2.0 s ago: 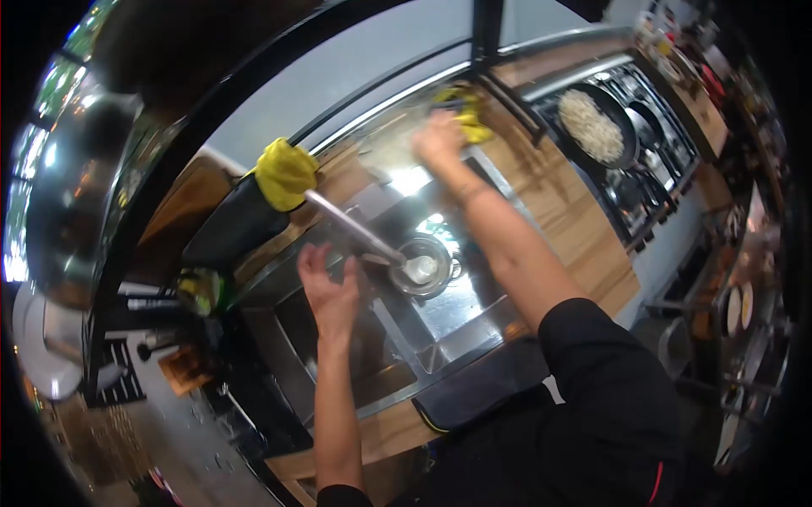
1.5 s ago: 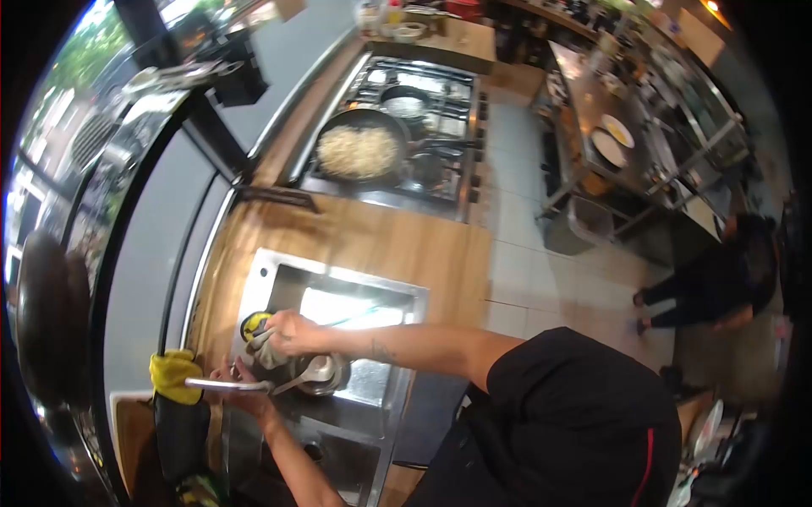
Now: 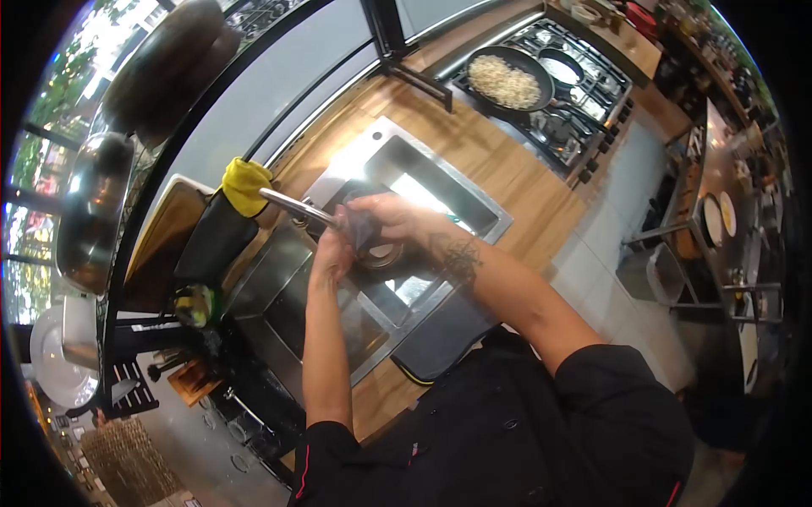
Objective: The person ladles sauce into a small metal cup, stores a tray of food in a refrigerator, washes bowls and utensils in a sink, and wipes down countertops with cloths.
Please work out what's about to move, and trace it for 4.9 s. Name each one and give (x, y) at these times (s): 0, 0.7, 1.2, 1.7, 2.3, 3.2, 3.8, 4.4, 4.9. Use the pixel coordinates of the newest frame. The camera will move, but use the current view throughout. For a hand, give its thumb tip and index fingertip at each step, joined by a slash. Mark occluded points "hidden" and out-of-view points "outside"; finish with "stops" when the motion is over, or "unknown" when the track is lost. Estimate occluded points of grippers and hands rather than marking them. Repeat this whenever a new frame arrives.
gray and yellow microfiber cloth: (362, 229) (347, 205) (361, 218) (362, 224) (354, 223) (362, 223) hidden hidden hidden
left hand: (336, 207)/(350, 205) (344, 227)/(343, 219) (344, 218)/(347, 222) (346, 216)/(345, 211) (324, 216)/(332, 210) (377, 214)/(367, 212) (392, 244)/(400, 241) (414, 256)/(410, 258) (418, 266)/(410, 264)
right hand: (349, 200)/(339, 206) (358, 201)/(351, 182) (375, 177)/(377, 177) (370, 242)/(373, 221) (370, 234)/(355, 207) (362, 206)/(346, 216) (379, 265)/(384, 262) (377, 309)/(378, 309) (385, 319)/(383, 322)

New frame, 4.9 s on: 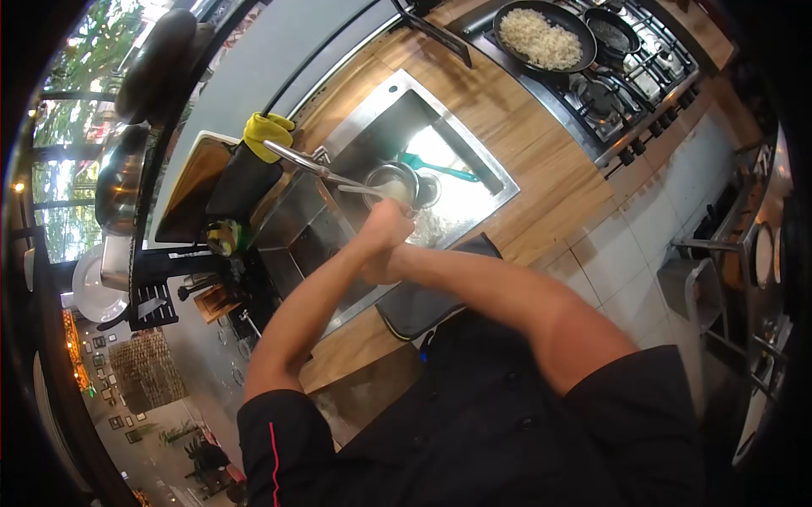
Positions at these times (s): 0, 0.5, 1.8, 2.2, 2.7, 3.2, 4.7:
gray and yellow microfiber cloth: hidden (502, 207) (335, 110) (431, 143) (515, 195) (563, 214) (563, 214)
beige dishcloth: hidden (484, 238) hidden (440, 128) (507, 221) (589, 201) (394, 134)
left hand: (408, 224)/(403, 220) (453, 244)/(455, 235) (364, 294)/(361, 295) (338, 308)/(335, 307) (325, 303)/(324, 302) (333, 181)/(311, 160) (322, 137)/(328, 129)
right hand: (374, 270)/(373, 272) (511, 200)/(528, 188) (326, 134)/(316, 133) (432, 122)/(412, 121) (500, 231)/(489, 208) (589, 208)/(587, 188) (447, 143)/(451, 123)

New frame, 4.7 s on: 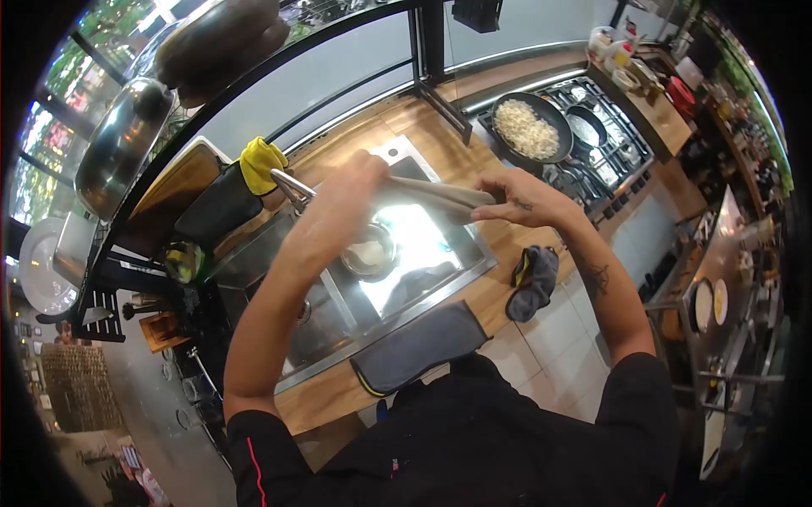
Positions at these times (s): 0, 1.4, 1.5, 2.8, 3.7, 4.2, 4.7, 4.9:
gray and yellow microfiber cloth: (533, 281) (533, 281) (533, 281) (517, 271) (581, 419) (604, 484) outside outside
beige dishcloth: (431, 196) (407, 140) (401, 137) (418, 125) hidden hidden hidden hidden
left hand: (373, 182)/(380, 176) (321, 133)/(326, 129) (321, 133)/(321, 128) (446, 271)/(443, 267) (613, 420)/(607, 420) outside outside outside
right hand: (480, 213)/(480, 197) (472, 130)/(467, 118) (476, 123)/(471, 122) (519, 263)/(535, 244) (586, 450)/(593, 449) outside/(586, 505) outside outside

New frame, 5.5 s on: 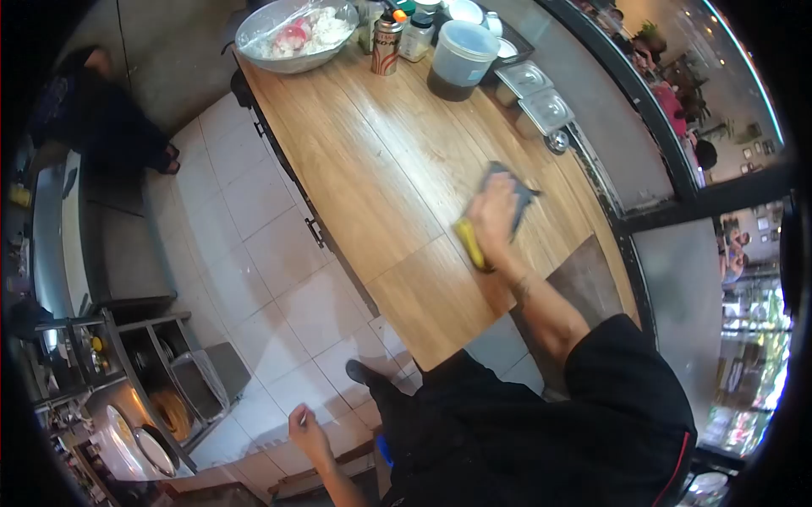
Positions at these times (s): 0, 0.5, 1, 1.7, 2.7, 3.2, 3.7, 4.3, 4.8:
gray and yellow microfiber cloth: (496, 213) (449, 159) (526, 218) (447, 294) (479, 250) (452, 235) (453, 297) (383, 262) (368, 210)
left hand: (307, 410)/(303, 405) (334, 368)/(330, 363) (354, 382)/(352, 376) (320, 432)/(320, 427) (374, 291)/(388, 290) (350, 336)/(355, 334) (297, 458)/(297, 455) (301, 427)/(311, 428) (327, 458)/(334, 458)
right hand: (477, 198)/(498, 176) (438, 135)/(452, 111) (534, 192)/(559, 184) (427, 290)/(432, 267) (452, 226)/(484, 198) (416, 222)/(438, 192) (427, 288)/(446, 258) (345, 275)/(357, 229) (340, 222)/(336, 190)

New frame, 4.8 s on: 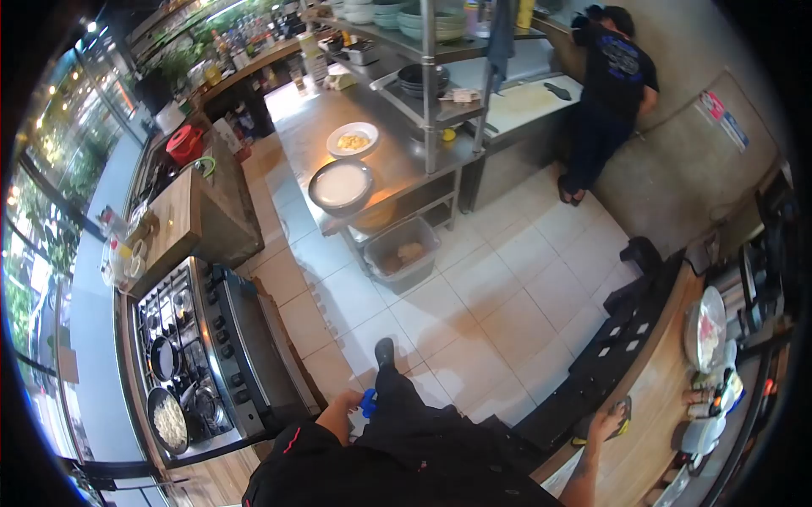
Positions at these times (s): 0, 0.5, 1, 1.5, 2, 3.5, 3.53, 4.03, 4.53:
gray and yellow microfiber cloth: (605, 422) (461, 311) (441, 241) (528, 197) (583, 178) (530, 22) (525, 21) (509, 26) (534, 31)
left hand: (365, 398)/(364, 405) (323, 326)/(325, 332) (300, 326)/(300, 331) (441, 207)/(439, 206) (584, 164)/(580, 169) (521, 74)/(519, 76) (521, 74)/(519, 76) (534, 79)/(533, 83) (531, 80)/(532, 84)
right hand: (606, 410)/(625, 402) (486, 316)/(473, 306) (469, 240)/(453, 228) (551, 206)/(534, 194) (595, 181)/(585, 172) (532, 18)/(527, 18) (527, 20)/(522, 20) (508, 26)/(507, 23) (531, 31)/(530, 28)

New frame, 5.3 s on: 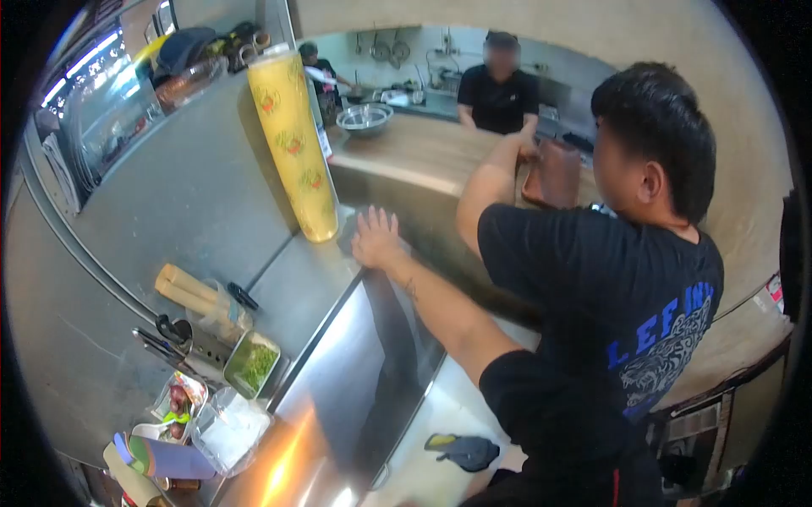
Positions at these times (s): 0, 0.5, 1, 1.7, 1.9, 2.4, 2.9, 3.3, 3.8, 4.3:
gray and yellow microfiber cloth: (359, 240) (363, 229) (343, 230) (377, 235) (366, 262) (345, 360) (369, 312) (428, 292) (359, 456) (338, 459)

